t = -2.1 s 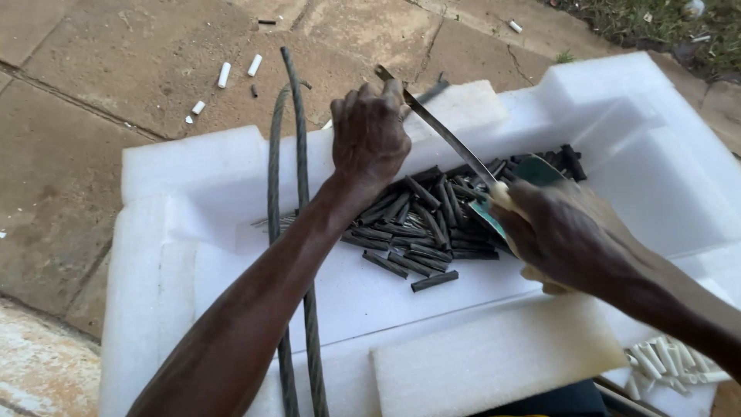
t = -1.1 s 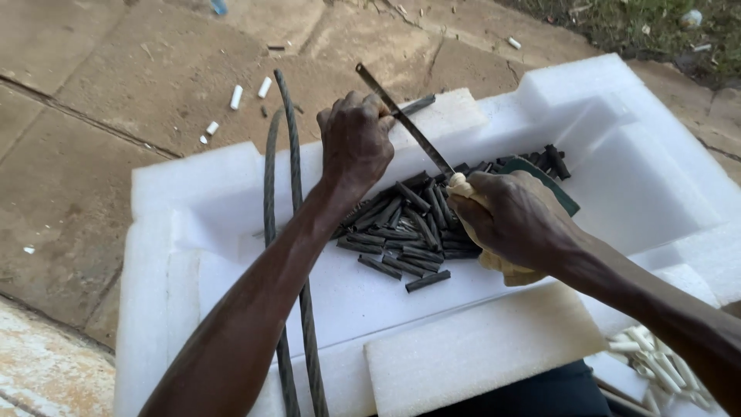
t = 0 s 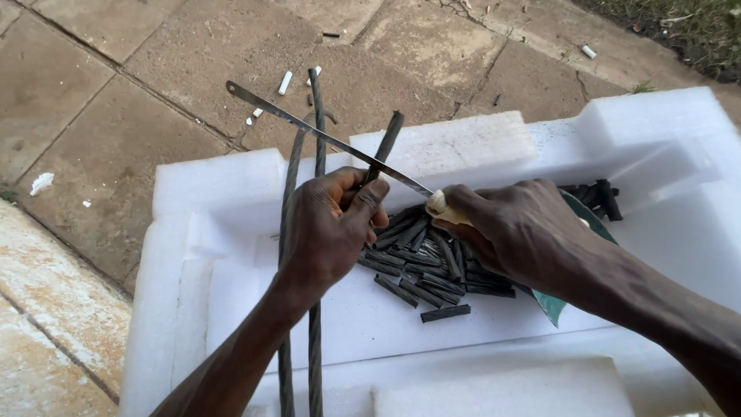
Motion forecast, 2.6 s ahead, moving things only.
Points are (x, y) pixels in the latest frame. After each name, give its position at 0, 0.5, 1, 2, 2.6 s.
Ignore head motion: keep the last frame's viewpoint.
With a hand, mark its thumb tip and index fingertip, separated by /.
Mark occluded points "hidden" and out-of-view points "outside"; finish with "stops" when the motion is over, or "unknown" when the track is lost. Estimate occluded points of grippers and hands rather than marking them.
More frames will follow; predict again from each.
hacksaw blade with cloth-wrapped handle: (365, 158) (361, 161) (364, 156) (376, 151) (384, 158)
short dark twisted cable piece: (379, 160) (390, 173) (432, 199) (433, 198) (404, 178)
left hand: (384, 183)/(390, 197) (389, 185)/(391, 210) (426, 221)/(417, 237) (424, 208)/(416, 217) (394, 185)/(393, 179)
right hand: (448, 224)/(443, 210) (448, 240)/(438, 215) (446, 243)/(438, 220) (443, 233)/(437, 222) (438, 226)/(450, 233)

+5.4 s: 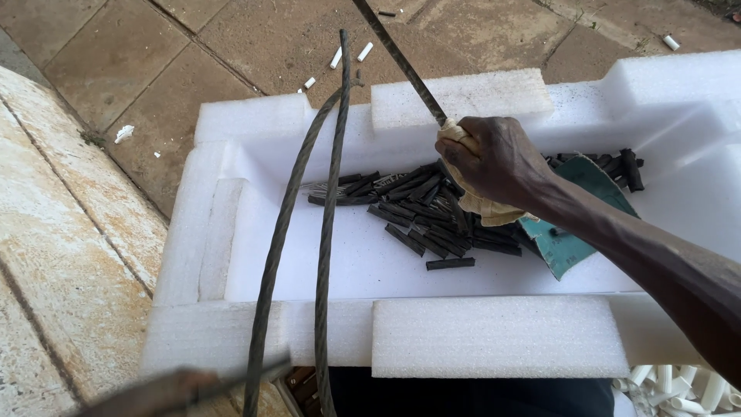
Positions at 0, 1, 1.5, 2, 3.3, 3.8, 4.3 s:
hacksaw blade with cloth-wrapped handle: (417, 83) (415, 56) (406, 74) (398, 86) (395, 101) (395, 79) (396, 74)
short dark twisted cable piece: (226, 385) (404, 97) (406, 92) (395, 91) (395, 108) (425, 131) (426, 126)
left hand: (206, 304)/(232, 320) (392, 98)/(400, 108) (392, 93)/(395, 104) (384, 91)/(389, 100) (394, 106)/(392, 139) (421, 134)/(418, 155) (419, 120)/(416, 145)
right hand: (443, 142)/(455, 151) (441, 139)/(449, 144) (434, 160)/(450, 157) (434, 167)/(448, 164) (440, 175)/(447, 166) (429, 166)/(450, 159) (437, 153)/(443, 153)

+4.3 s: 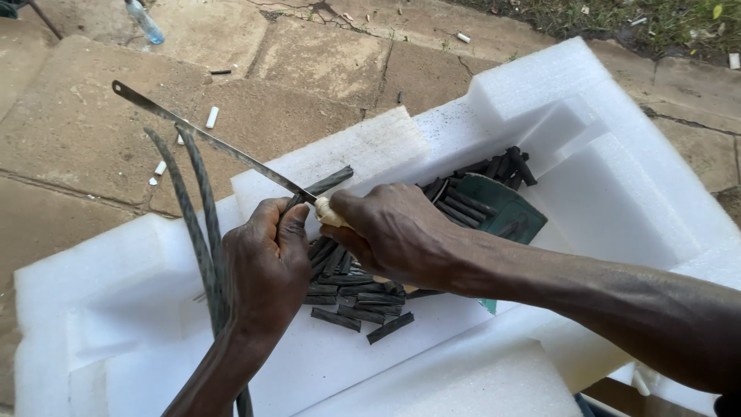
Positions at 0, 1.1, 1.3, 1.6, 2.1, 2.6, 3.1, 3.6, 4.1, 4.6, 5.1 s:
hacksaw blade with cloth-wrapped handle: (249, 162) (268, 171) (270, 162) (261, 164) (363, 73) (448, 76) (419, 45) (403, 49) (387, 53) (383, 55) (378, 56)
short dark twisted cable piece: (306, 195) (299, 185) (320, 189) (257, 204) (307, 205) (351, 267) stops
long dark twisted cable: (206, 269) (206, 269) (206, 269) (206, 269) (206, 269) (206, 269) (187, 334) (191, 341) (181, 344) (199, 382) (192, 351)
left hand: (296, 201)/(304, 224) (288, 197)/(311, 221) (311, 203)/(324, 217) (258, 198)/(281, 220) (308, 212)/(316, 202) (204, 178)/(195, 176) (199, 204)/(190, 191) (183, 215)/(172, 187) (175, 219)/(181, 190) (229, 223)/(200, 185) (172, 226)/(177, 212)
right hand: (329, 226)/(335, 221) (344, 235)/(346, 228) (343, 230)/(343, 217) (342, 236)/(344, 226) (377, 122)/(406, 151) (432, 50)/(449, 85) (413, 73)/(432, 104) (403, 87)/(443, 119) (396, 99)/(432, 128) (394, 103)/(428, 129) (391, 106)/(422, 134)

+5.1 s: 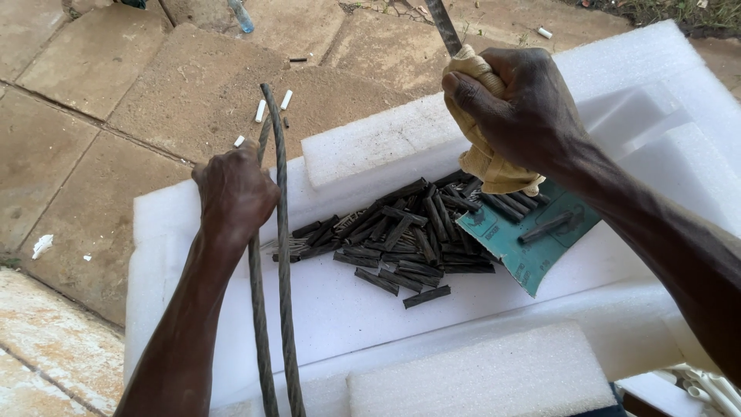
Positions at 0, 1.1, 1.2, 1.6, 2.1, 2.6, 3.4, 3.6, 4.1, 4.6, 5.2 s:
hacksaw blade with cloth-wrapped handle: (446, 31) (397, 62) (389, 64) (379, 88) (369, 101) (366, 102) (411, 118) (406, 121) (407, 122) (410, 127) (388, 117)
long dark twisted cable: (256, 278) (323, 232) (322, 232) (335, 209) (331, 219) (327, 227) (321, 256) (323, 252) (330, 246) (324, 260) (329, 259)
left hand: (250, 178)/(255, 167) (316, 250)/(345, 210) (315, 250)/(342, 215) (367, 195)/(355, 162) (389, 153)/(387, 138) (393, 154)/(378, 136) (395, 163)/(391, 150) (398, 151)/(394, 140) (398, 151)/(393, 148) (400, 151)/(393, 140) (404, 155)/(388, 149)
right hand: (452, 80)/(478, 109) (433, 121)/(447, 137) (429, 128)/(454, 146) (419, 154)/(447, 155) (424, 173)/(433, 157) (414, 163)/(430, 155) (465, 188)/(484, 179) (461, 185)/(477, 177) (455, 183)/(468, 171) (465, 189)/(476, 176) (438, 167)/(453, 163)

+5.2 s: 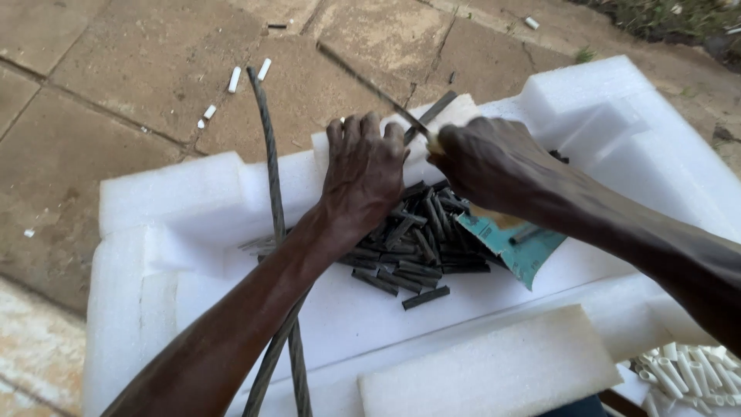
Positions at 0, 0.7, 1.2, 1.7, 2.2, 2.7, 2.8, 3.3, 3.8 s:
hacksaw blade with cloth-wrapped handle: (394, 104) (402, 105) (436, 133) (393, 99) (411, 114) (427, 102) (421, 111) (420, 111) (439, 135)
left hand: (408, 148)/(390, 140) (408, 150)/(396, 139) (405, 141)/(394, 130) (403, 141)/(388, 134) (410, 143)/(396, 134) (411, 139)/(399, 116) (411, 137)/(403, 117) (412, 124)/(395, 121) (415, 132)/(391, 127)
right hand: (446, 164)/(461, 161) (451, 177)/(472, 176) (484, 212)/(503, 214) (436, 161)/(452, 159) (456, 192)/(476, 187) (464, 181)/(483, 184) (465, 183)/(478, 178) (467, 180)/(483, 177) (485, 206)/(514, 215)

